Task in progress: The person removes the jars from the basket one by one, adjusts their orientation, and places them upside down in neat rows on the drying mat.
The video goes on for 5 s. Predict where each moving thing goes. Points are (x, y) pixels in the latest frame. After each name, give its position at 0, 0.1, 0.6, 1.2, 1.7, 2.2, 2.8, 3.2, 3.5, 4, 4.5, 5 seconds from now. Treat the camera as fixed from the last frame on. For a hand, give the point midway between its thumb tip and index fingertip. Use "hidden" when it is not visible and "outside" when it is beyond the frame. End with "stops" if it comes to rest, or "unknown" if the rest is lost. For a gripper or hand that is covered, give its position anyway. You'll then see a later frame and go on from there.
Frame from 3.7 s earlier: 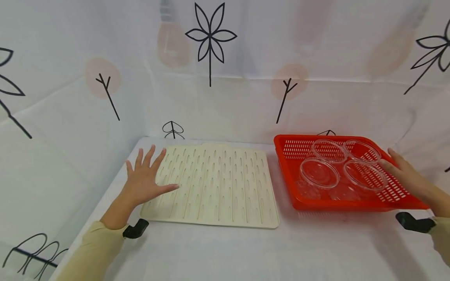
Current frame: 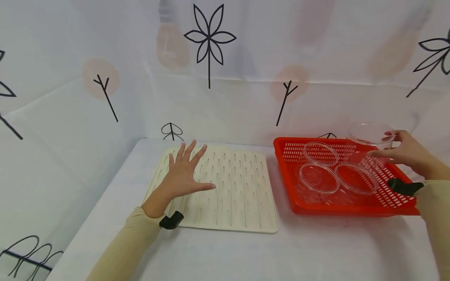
clear plastic jar: hidden (369, 144) (371, 137) (354, 131) (335, 130) (317, 132) (300, 133) (290, 136) (281, 139) (272, 145) (264, 150) (262, 154)

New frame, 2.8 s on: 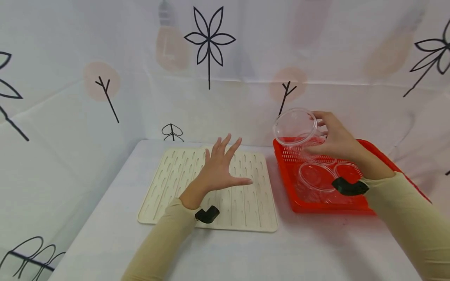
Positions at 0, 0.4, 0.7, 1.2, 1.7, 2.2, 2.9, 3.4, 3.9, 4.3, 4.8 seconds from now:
clear plastic jar: (300, 133) (289, 135) (281, 138) (272, 144) (264, 149) (262, 153) (262, 150) (260, 147) (257, 142) (255, 138) (255, 136)
right hand: (313, 132) (302, 135) (293, 139) (283, 145) (275, 151) (271, 154) (275, 146) (282, 140) (283, 141) (281, 145) (276, 148)

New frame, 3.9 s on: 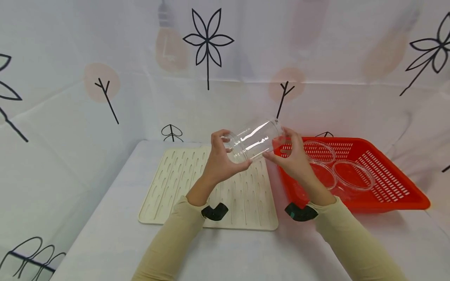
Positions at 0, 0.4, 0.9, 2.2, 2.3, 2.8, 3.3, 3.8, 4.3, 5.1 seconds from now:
clear plastic jar: (256, 141) (253, 137) (254, 136) (252, 137) (252, 137) (251, 138) (247, 140) (243, 142) (234, 146) (233, 149)
left hand: (247, 147) (244, 146) (243, 145) (244, 150) (244, 151) (241, 152) (223, 160) (208, 172) (194, 183) (172, 205)
right hand: (281, 140) (280, 144) (275, 148) (272, 136) (271, 135) (269, 136) (265, 137) (262, 140) (254, 144) (251, 147)

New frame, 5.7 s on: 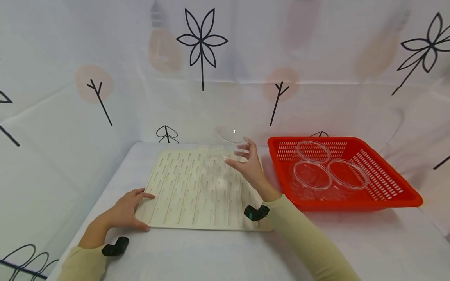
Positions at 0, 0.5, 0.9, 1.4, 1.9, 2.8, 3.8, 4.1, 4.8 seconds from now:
clear plastic jar: (224, 151) (214, 150) (207, 150) (194, 149) (185, 151) (180, 156) stops
right hand: (242, 149) (228, 147) (220, 146) (206, 145) (197, 146) (192, 148) (193, 149) (195, 149) (198, 147)

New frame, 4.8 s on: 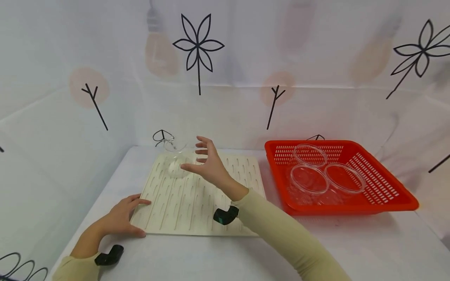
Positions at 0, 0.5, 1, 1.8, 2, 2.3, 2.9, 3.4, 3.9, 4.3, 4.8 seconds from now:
right hand: (195, 151) (205, 152) (218, 149) (246, 143) (256, 140) (270, 137) (306, 132) (325, 132) (338, 133) (351, 140) (359, 158)

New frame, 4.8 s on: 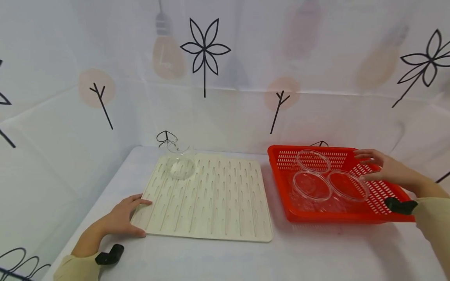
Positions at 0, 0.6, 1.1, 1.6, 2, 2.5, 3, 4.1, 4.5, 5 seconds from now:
clear plastic jar: (342, 194) (342, 194) (343, 192) (348, 188) (350, 181) (349, 169) (342, 155) (318, 152) (305, 150) (287, 155)
right hand: (364, 166) (367, 186) (364, 187) (364, 178) (365, 171) (364, 159) (354, 153) (326, 150) (313, 148) (295, 152)

